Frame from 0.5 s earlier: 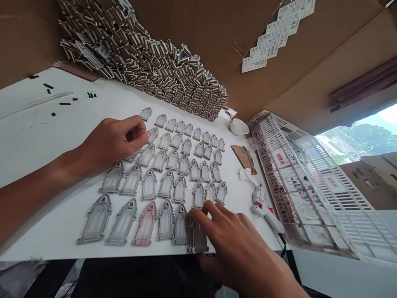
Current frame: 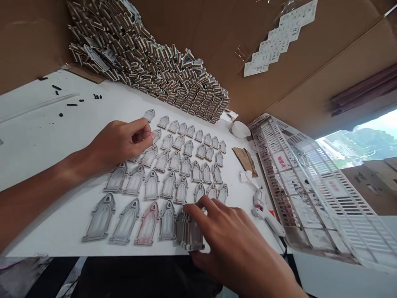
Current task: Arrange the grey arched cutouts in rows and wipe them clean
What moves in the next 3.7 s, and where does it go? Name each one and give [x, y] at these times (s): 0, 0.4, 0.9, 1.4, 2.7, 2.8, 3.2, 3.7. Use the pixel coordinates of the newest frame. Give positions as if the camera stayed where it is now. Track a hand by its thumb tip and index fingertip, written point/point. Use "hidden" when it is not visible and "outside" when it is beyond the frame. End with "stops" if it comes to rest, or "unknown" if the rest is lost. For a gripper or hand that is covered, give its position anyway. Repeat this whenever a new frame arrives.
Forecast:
stack of grey arched cutouts: [191, 233] [186, 232] [176, 234] [177, 231] [211, 246] [211, 246] [213, 246] [180, 236]
right hand: [205, 245]/[189, 221] [196, 242]/[181, 220] [186, 243]/[173, 223] [189, 243]/[172, 217] [224, 263]/[197, 220] [223, 259]/[198, 218] [222, 252]/[199, 216] [189, 249]/[173, 220]

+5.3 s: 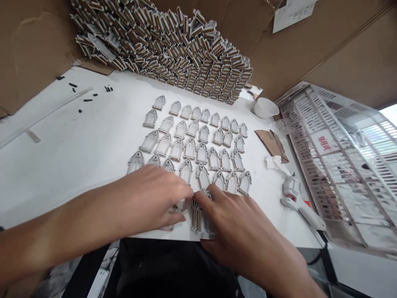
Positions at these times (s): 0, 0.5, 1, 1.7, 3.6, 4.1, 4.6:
stack of grey arched cutouts: [202, 218] [208, 222] [211, 224] [215, 224] [212, 226] [260, 188] [246, 179]
left hand: [176, 214]/[176, 209] [181, 215]/[170, 221] [136, 152]/[133, 151] [194, 226]/[190, 220] unknown
right hand: [213, 229]/[201, 210] [217, 230]/[208, 218] [220, 233]/[212, 218] [219, 236]/[215, 219] [219, 251]/[210, 219] [262, 203]/[255, 177] [246, 193]/[243, 171]

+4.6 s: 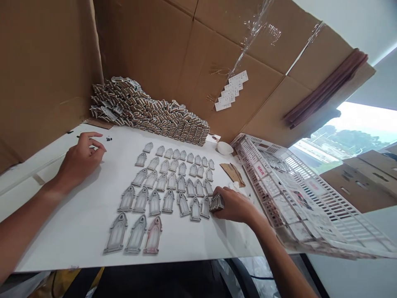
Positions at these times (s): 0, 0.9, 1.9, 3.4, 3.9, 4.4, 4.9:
stack of grey arched cutouts: [216, 203] [178, 102] [152, 94] hidden hidden hidden hidden
grey arched cutout: hidden hidden hidden [131, 119] [141, 87] hidden hidden
left hand: [101, 149]/[100, 137] [108, 157]/[117, 153] [113, 162]/[124, 166] [131, 120]/[131, 121] [139, 84]/[142, 83] unknown
right hand: [217, 214]/[214, 197] [176, 114]/[172, 100] [136, 98]/[142, 96] unknown

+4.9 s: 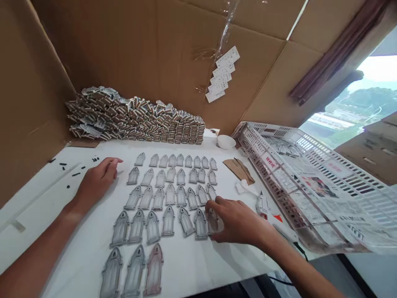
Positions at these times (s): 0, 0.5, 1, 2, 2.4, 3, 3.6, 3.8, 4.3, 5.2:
stack of grey arched cutouts: [213, 221] [202, 224] [190, 222] [184, 198] [184, 198] [182, 197] [189, 194] [194, 199] [192, 201] [202, 196]
left hand: [116, 163]/[121, 164] [118, 165]/[124, 168] [121, 166]/[125, 170] [123, 168]/[127, 172] [124, 169]/[128, 173] [124, 169]/[127, 174] stops
right hand: [216, 238]/[210, 213] [207, 238]/[197, 216] [199, 230]/[189, 214] [187, 208]/[179, 191] [185, 211]/[179, 192] [185, 208]/[179, 191] [192, 206]/[182, 189] [199, 209]/[189, 193] [196, 212]/[186, 196] [207, 209]/[197, 192]

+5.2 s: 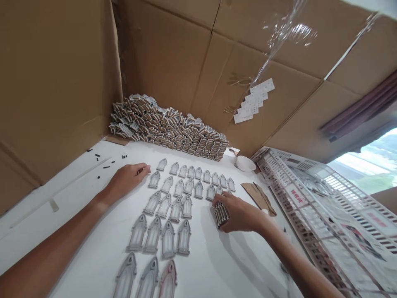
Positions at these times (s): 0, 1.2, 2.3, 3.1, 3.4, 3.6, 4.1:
stack of grey arched cutouts: [221, 214] [155, 92] hidden hidden hidden hidden hidden
stack of grey arched cutouts: hidden hidden [228, 208] [233, 212] [234, 192] stops
right hand: [225, 230]/[215, 208] [148, 98]/[153, 91] [219, 166]/[217, 165] [236, 230]/[223, 207] [234, 203]/[228, 185] [233, 203]/[226, 187] [234, 207]/[226, 189]

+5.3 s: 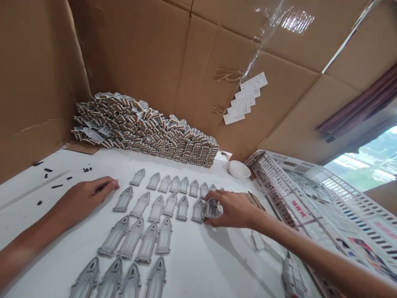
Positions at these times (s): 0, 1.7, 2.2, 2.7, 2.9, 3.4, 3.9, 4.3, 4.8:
stack of grey arched cutouts: [212, 209] [219, 209] [219, 209] [215, 211] [208, 204] [200, 207] [203, 206] [226, 193] [225, 194]
left hand: [114, 185]/[114, 189] [204, 217]/[203, 220] [181, 189]/[175, 190] unknown
right hand: [209, 223]/[207, 201] [214, 225]/[210, 200] [214, 224]/[210, 200] [212, 226]/[208, 202] [206, 218]/[203, 197] [197, 221]/[196, 199] [206, 218]/[198, 196] [229, 204]/[219, 187] [229, 207]/[218, 189]

